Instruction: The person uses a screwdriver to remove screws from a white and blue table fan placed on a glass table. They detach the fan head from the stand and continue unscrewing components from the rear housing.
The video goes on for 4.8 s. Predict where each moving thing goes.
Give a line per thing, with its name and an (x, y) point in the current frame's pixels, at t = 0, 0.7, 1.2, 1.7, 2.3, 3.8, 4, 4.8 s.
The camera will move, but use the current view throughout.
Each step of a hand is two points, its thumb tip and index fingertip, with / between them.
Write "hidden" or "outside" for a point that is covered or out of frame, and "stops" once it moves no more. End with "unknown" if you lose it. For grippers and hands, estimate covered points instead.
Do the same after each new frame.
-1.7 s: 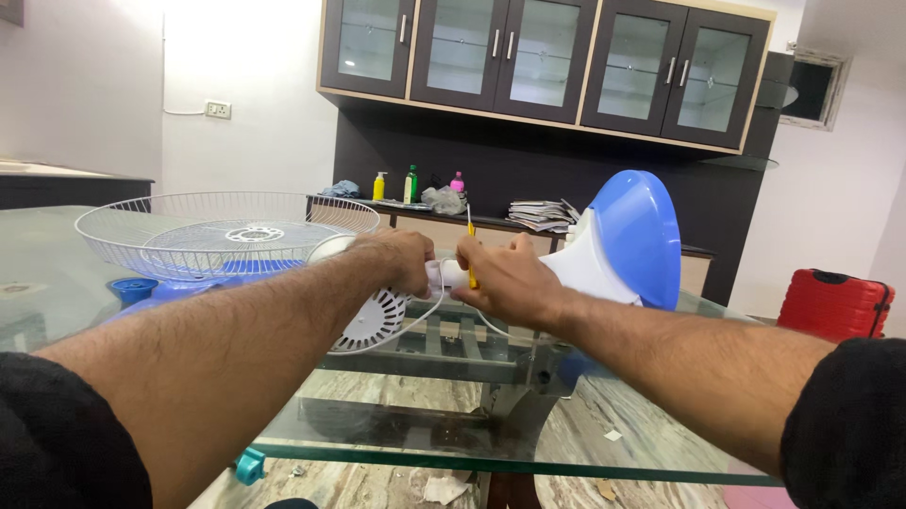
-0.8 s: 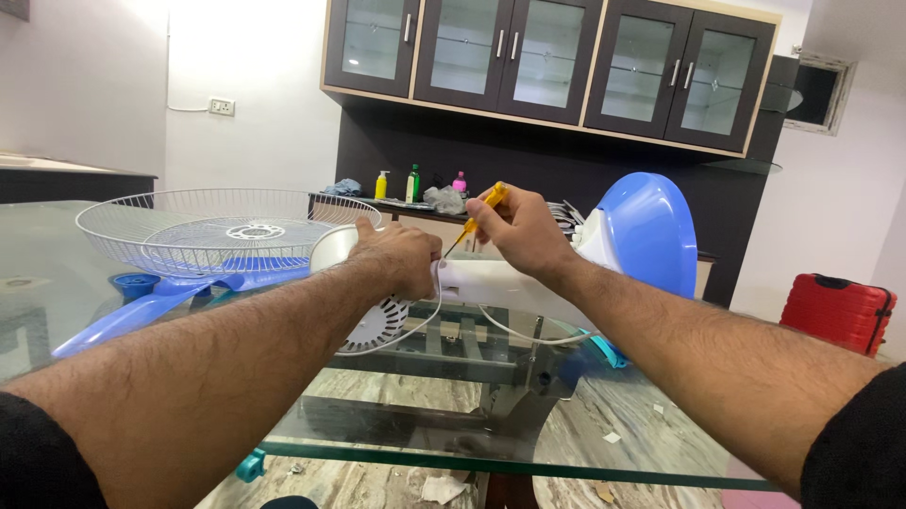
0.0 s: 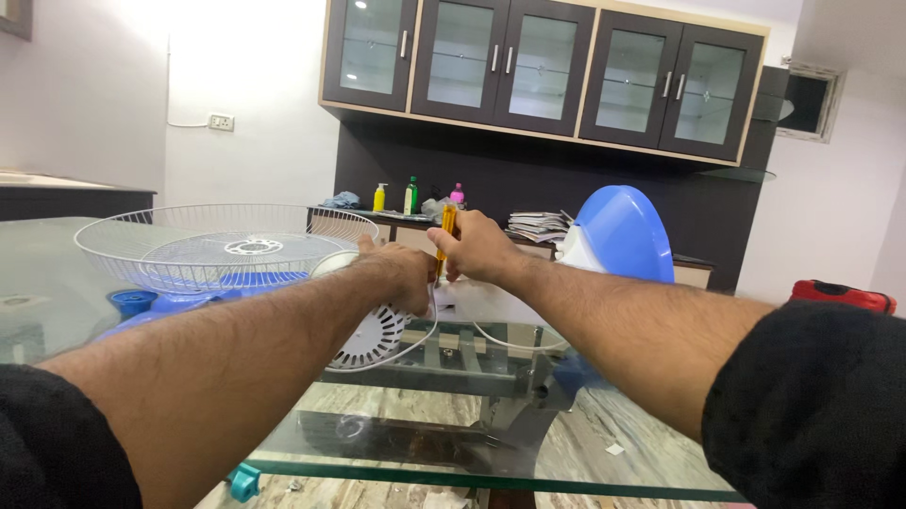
yellow-handled screwdriver: (446, 238) (450, 245) (455, 249) (466, 248) (456, 231) (445, 269) (447, 246) (528, 379)
white fan stand with blue base: (587, 260) (590, 254) (593, 263) (590, 264) (591, 264) (591, 267) (589, 266) (583, 286)
right hand: (428, 233)/(443, 244) (438, 244)/(442, 261) (442, 261)/(445, 266) (454, 254)/(459, 261) (445, 241)/(449, 243) (438, 253)/(445, 258) (437, 222)/(445, 233) (474, 316)/(480, 348)

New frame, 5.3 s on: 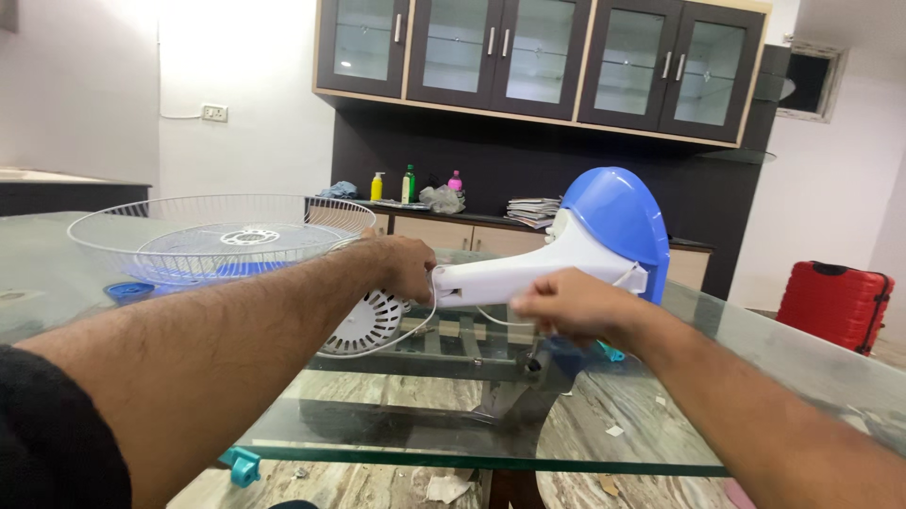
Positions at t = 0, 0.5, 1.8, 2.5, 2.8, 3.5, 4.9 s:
yellow-handled screwdriver: (537, 339) (548, 367) hidden (510, 348) (509, 342) (502, 354) (508, 356)
left hand: (428, 305)/(426, 284) (429, 304)/(426, 282) (429, 306)/(425, 286) (432, 317)/(427, 291) (435, 316)/(437, 291) (455, 309)/(449, 289) (457, 308)/(452, 286)
right hand: (518, 306)/(534, 323) (528, 377)/(541, 376) (428, 346)/(426, 342) (479, 281)/(467, 317) (493, 259)/(473, 304) (507, 261)/(497, 289) (512, 263)/(506, 288)

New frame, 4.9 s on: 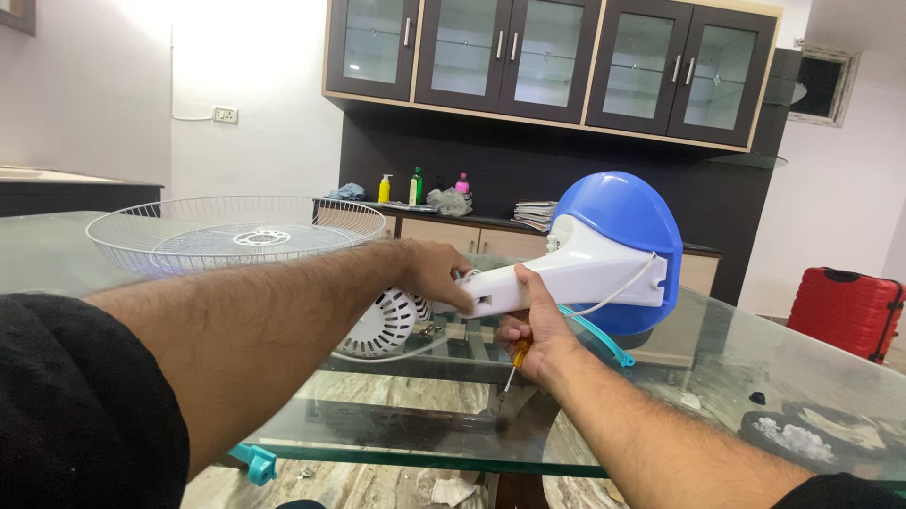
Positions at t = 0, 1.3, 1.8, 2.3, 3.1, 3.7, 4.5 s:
white fan stand with blue base: (595, 269) (616, 273) (619, 272) (622, 272) (622, 271) (628, 274) (639, 276)
left hand: (466, 312)/(461, 290) (459, 321)/(473, 288) (459, 319)/(477, 278) (477, 311)/(445, 291) (478, 295)/(449, 289) (480, 293)/(446, 291) (488, 294)/(445, 287)
right hand: (521, 268)/(515, 293) (530, 264)/(522, 288) (533, 264)/(525, 289) (534, 263)/(524, 289) (537, 263)/(529, 286) (541, 263)/(532, 287) (553, 262)/(535, 291)

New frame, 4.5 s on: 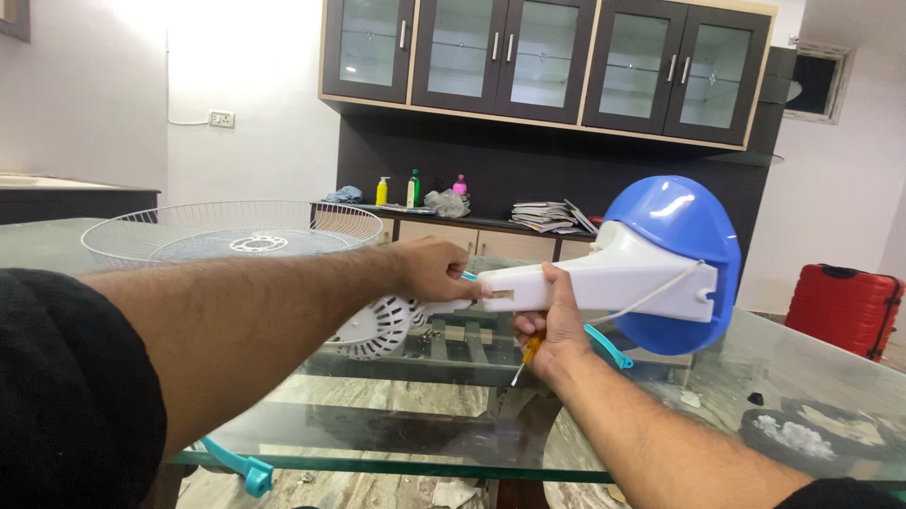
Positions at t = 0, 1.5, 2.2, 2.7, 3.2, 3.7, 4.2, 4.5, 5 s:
yellow-handled screwdriver: (529, 353) (530, 358) (525, 360) (516, 365) (520, 382) (514, 388) (520, 391) (528, 395) (522, 383)
white fan stand with blue base: (637, 277) (611, 266) (599, 267) (582, 268) (590, 275) (599, 281) stops
white fan motor head: (378, 320) (369, 317) (365, 315) (363, 313) (364, 315) (363, 315) stops
left hand: (486, 297)/(443, 290) (459, 294)/(465, 273) (437, 285)/(448, 278) (431, 294)/(444, 275) (424, 309)/(446, 285) (428, 310)/(445, 287) (429, 312)/(442, 289) (428, 304)/(440, 279) (425, 302)/(437, 282)
right hand: (552, 264)/(534, 293) (560, 252)/(527, 289) (532, 265)/(516, 303) (504, 293)/(507, 311) (465, 306)/(475, 296) (450, 309)/(456, 314) (461, 316)/(462, 329) (456, 338)/(454, 332) (475, 316)/(468, 324)

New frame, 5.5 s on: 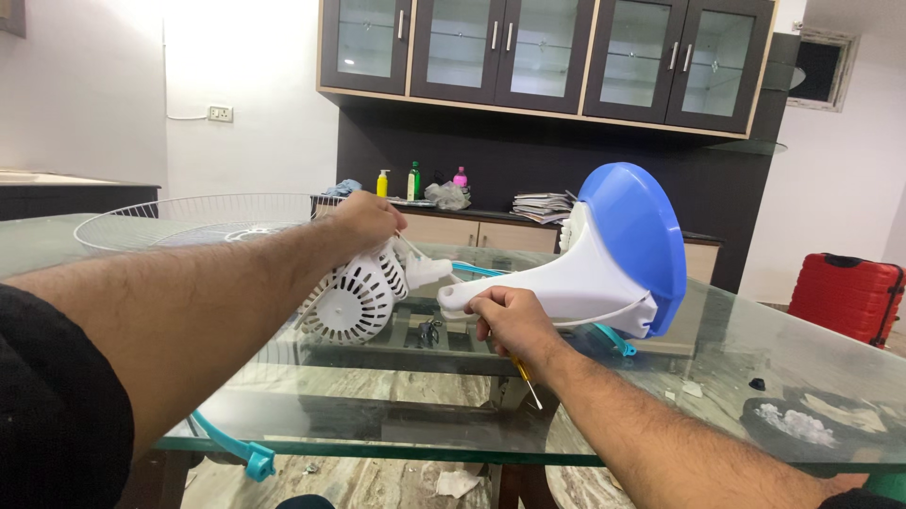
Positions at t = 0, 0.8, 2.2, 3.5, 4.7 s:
white fan stand with blue base: (600, 274) (600, 279) (597, 276) (595, 274) (585, 262)
white fan motor head: (357, 294) (358, 296) (378, 278) (380, 273) (383, 269)
left hand: (388, 221)/(404, 228) (411, 249)/(415, 254) (414, 293)/(400, 242) (408, 285)/(406, 242) (369, 259)/(347, 224)

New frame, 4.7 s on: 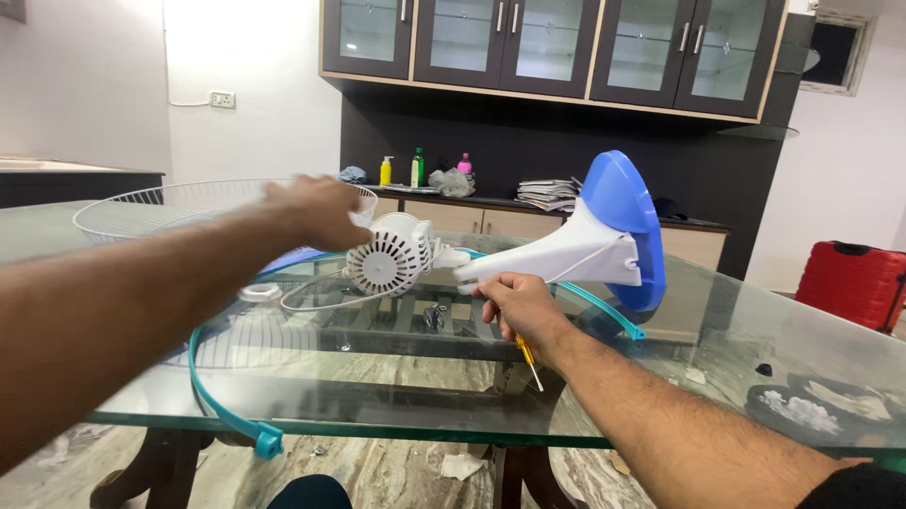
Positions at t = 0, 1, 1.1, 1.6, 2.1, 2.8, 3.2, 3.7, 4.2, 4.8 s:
yellow-handled screwdriver: (527, 355) (528, 354) (528, 353) (527, 355) (527, 356) (528, 355) (527, 356) (530, 326) (473, 267) (663, 214)
teal plastic guard ring: (202, 392) (202, 392) (202, 392) (283, 327) (305, 301) (173, 296) stops
white wire fan grille: (212, 212) (212, 212) (212, 212) (210, 220) (194, 218) (186, 219) stops
blue fan blade propeller: (290, 259) (290, 259) (290, 259) (175, 271) (161, 269) (157, 275) stops
left hand: (374, 246)/(352, 211) (201, 310)/(226, 294) (158, 362)/(221, 331) (289, 331)/(258, 339) (304, 302)/(275, 312) (307, 277)/(291, 283) (426, 269)/(418, 247) (530, 344)/(499, 355) (456, 251)/(447, 250) (421, 286)/(415, 243)
right hand: (485, 286)/(475, 298) (484, 284)/(474, 297) (483, 284)/(474, 298) (484, 285)/(474, 298) (484, 286)/(474, 299) (485, 286)/(475, 300) (483, 287)/(474, 300) (557, 246)/(529, 286) (467, 279)/(473, 297) (608, 253)/(646, 248)

